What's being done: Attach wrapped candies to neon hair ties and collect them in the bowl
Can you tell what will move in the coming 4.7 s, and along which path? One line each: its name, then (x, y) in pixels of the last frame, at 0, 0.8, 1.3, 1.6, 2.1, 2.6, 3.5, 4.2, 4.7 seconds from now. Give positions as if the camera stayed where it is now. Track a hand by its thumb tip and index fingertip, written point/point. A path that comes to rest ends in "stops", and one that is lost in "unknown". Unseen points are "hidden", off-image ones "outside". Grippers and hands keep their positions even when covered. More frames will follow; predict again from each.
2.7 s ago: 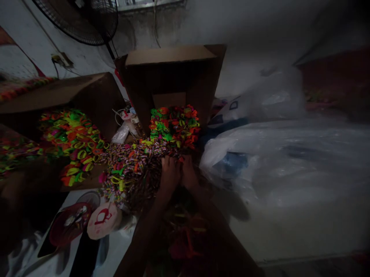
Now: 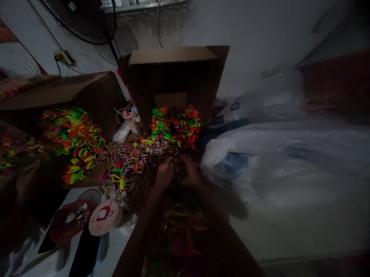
neon yellow hair tie: (186, 182) (186, 182) (186, 181) (186, 181) (185, 181) (182, 167) (182, 159) (184, 167) (184, 165)
left hand: (174, 161)/(177, 162) (175, 164)/(179, 161) (177, 164)/(177, 164) (175, 161)/(174, 161) (170, 178)/(171, 178) (171, 173)/(171, 171) (180, 166)/(180, 163) stops

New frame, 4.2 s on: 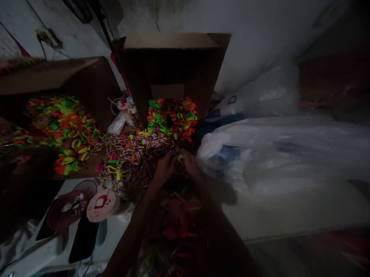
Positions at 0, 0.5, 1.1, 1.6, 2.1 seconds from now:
neon yellow hair tie: (180, 158) (180, 156) (178, 158) (179, 190) (179, 190)
left hand: (177, 158)/(178, 156) (176, 158)/(178, 156) (176, 161)/(176, 159) (171, 167)/(166, 180) (169, 170)/(174, 165)
right hand: (183, 149)/(178, 152) (182, 149)/(177, 151) (179, 151)/(175, 151) (179, 148)/(177, 147) (172, 136)/(172, 138)

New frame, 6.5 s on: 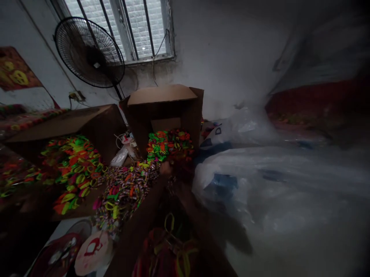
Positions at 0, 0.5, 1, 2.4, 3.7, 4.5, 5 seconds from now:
neon yellow hair tie: hidden (181, 178) (177, 180) (172, 179) (180, 187) stops

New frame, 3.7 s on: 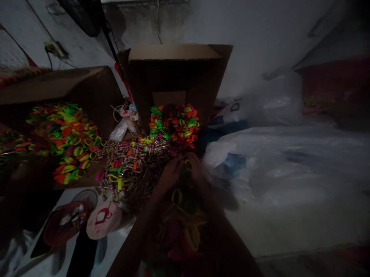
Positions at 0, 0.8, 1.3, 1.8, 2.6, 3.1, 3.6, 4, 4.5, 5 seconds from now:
neon yellow hair tie: (187, 164) (185, 164) (185, 165) (194, 201) stops
neon green hair tie: hidden hidden hidden (180, 174) (181, 165) (181, 159) (186, 163) (186, 162) (183, 161) hidden
striped wrapped candy: hidden hidden hidden hidden (168, 156) (171, 158) (174, 159) (181, 160) stops
left hand: (183, 163)/(185, 163) (185, 167)/(184, 162) (185, 168)/(185, 166) (174, 167)/(172, 170) (173, 157)/(170, 158) (174, 159)/(171, 160) (176, 160)/(177, 160) (181, 163)/(182, 161) (180, 163)/(181, 162) (180, 165)/(180, 163)
right hand: (189, 156)/(185, 156) (187, 161)/(184, 160) (186, 159)/(185, 158) (179, 165)/(181, 165) (182, 157)/(181, 155) (181, 163)/(180, 160) (183, 166)/(182, 156) (188, 156)/(184, 158) (185, 156)/(183, 158) (183, 157)/(182, 159)

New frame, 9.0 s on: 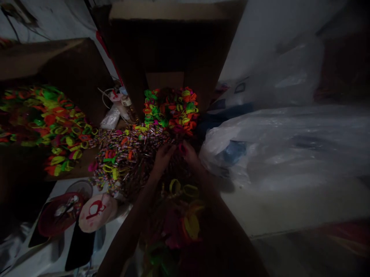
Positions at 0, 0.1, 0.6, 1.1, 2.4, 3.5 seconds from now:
left hand: (176, 146)/(177, 146) (177, 148)/(177, 147) (177, 150)/(178, 147) (177, 150)/(179, 146) (184, 155)/(180, 153) (183, 156)/(182, 153)
right hand: (180, 146)/(181, 144) (180, 146)/(180, 144) (181, 146)/(179, 145) (181, 145)/(180, 145) (185, 145)/(181, 150) (186, 146)/(184, 154)

